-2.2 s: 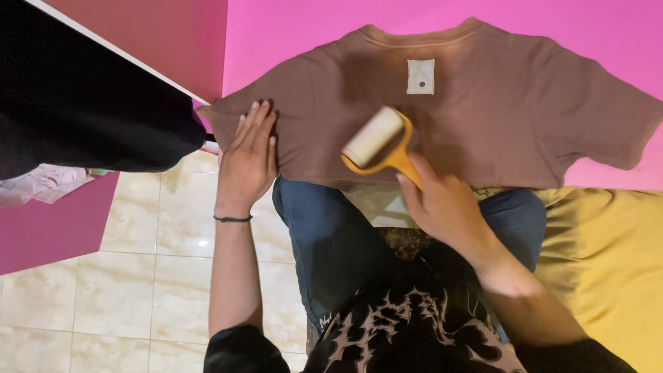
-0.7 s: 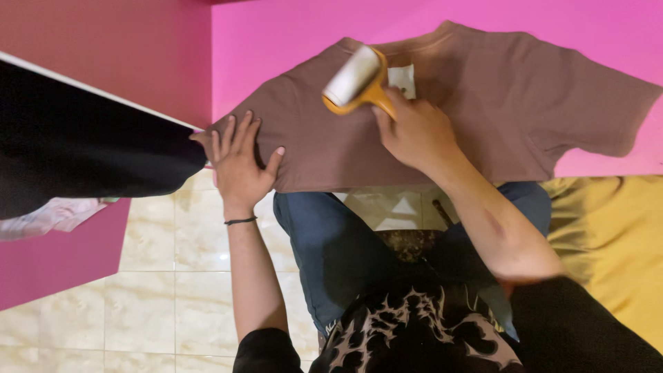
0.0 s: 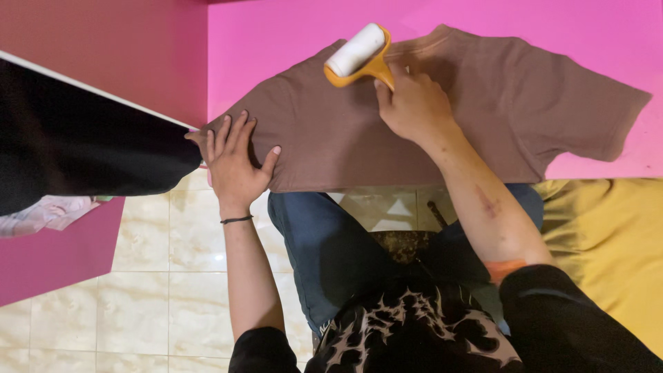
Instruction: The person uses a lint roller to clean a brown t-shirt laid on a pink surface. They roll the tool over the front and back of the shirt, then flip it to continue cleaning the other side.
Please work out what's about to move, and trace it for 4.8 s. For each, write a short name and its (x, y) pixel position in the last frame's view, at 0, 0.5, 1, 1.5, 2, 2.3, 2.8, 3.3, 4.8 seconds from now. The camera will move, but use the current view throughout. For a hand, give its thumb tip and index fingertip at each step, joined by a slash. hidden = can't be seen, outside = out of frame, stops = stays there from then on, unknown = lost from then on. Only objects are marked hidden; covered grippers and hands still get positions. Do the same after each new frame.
lint roller with yellow handle: (363, 61) (450, 130) (448, 94) (456, 52) (488, 122) (500, 91) (536, 107) (580, 135) (616, 167)
brown t-shirt: (406, 117) (406, 117) (406, 117) (406, 117) (415, 147) (418, 148) (418, 131) stops
left hand: (278, 150)/(253, 121) (280, 147)/(255, 120) (282, 149)/(257, 122) (281, 149)/(258, 123) (284, 149)/(263, 122) (384, 138)/(391, 106) (437, 126)/(444, 82) (426, 129)/(431, 82) (356, 157)/(339, 114)
right hand: (379, 83)/(389, 69) (464, 163)/(475, 156) (462, 127)/(472, 119) (468, 82)/(480, 83) (498, 156)/(513, 152) (506, 126)/(525, 121) (558, 136)/(565, 126) (600, 165)/(613, 161) (640, 204)/(657, 188)

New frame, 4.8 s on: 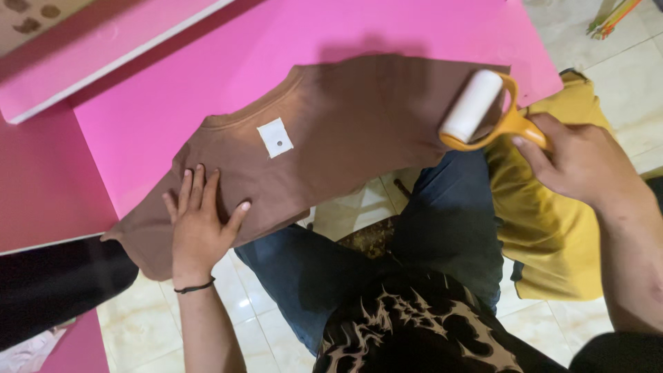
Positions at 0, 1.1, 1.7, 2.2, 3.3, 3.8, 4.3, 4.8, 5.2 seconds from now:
lint roller with yellow handle: (486, 114) outside (160, 171) (162, 176) (121, 188) (86, 175) (210, 157) (128, 153) (192, 152)
brown t-shirt: (293, 160) (303, 104) (296, 114) stops
left hand: (250, 202)/(218, 168) (156, 164)/(130, 141) (136, 222)/(117, 210) (133, 224)/(119, 213) (145, 222)/(60, 220) (142, 226)/(80, 220) (143, 224)/(122, 208) (141, 216)/(127, 216) (144, 219)/(129, 198)
right hand: (517, 142)/(527, 121) (446, 17)/outside (183, 172)/(172, 149) (184, 180)/(167, 157) (144, 185)/(132, 167) (113, 175)/(103, 158) (239, 165)/(226, 140) (159, 160)/(158, 143) (220, 162)/(218, 142)

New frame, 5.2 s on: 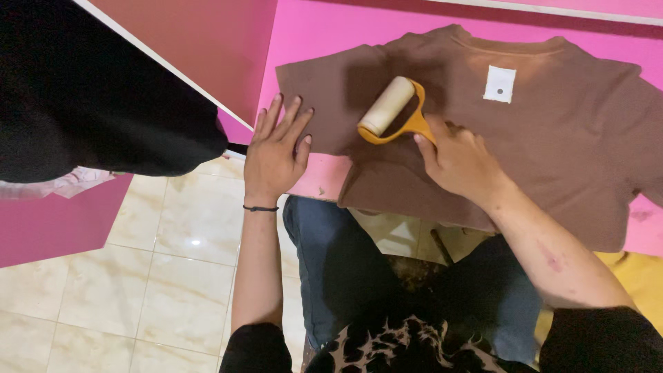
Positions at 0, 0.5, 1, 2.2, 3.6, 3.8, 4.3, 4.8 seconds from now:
lint roller with yellow handle: (397, 113) (398, 99) (431, 98) (410, 189) (549, 175) (568, 249) (620, 196) (614, 238)
left hand: (307, 140)/(308, 113) (304, 136)/(296, 113) (367, 146)/(363, 107) (350, 139)/(369, 123) (433, 157)/(434, 117) (427, 158)/(425, 115) (526, 156)/(545, 127) (581, 156)/(604, 133)
right hand: (420, 138)/(425, 119) (419, 130)/(429, 110) (453, 120)/(461, 103) (446, 206)/(431, 185) (550, 209)/(562, 199) (566, 283)/(584, 269) (613, 231)/(638, 215) (609, 276)/(633, 263)

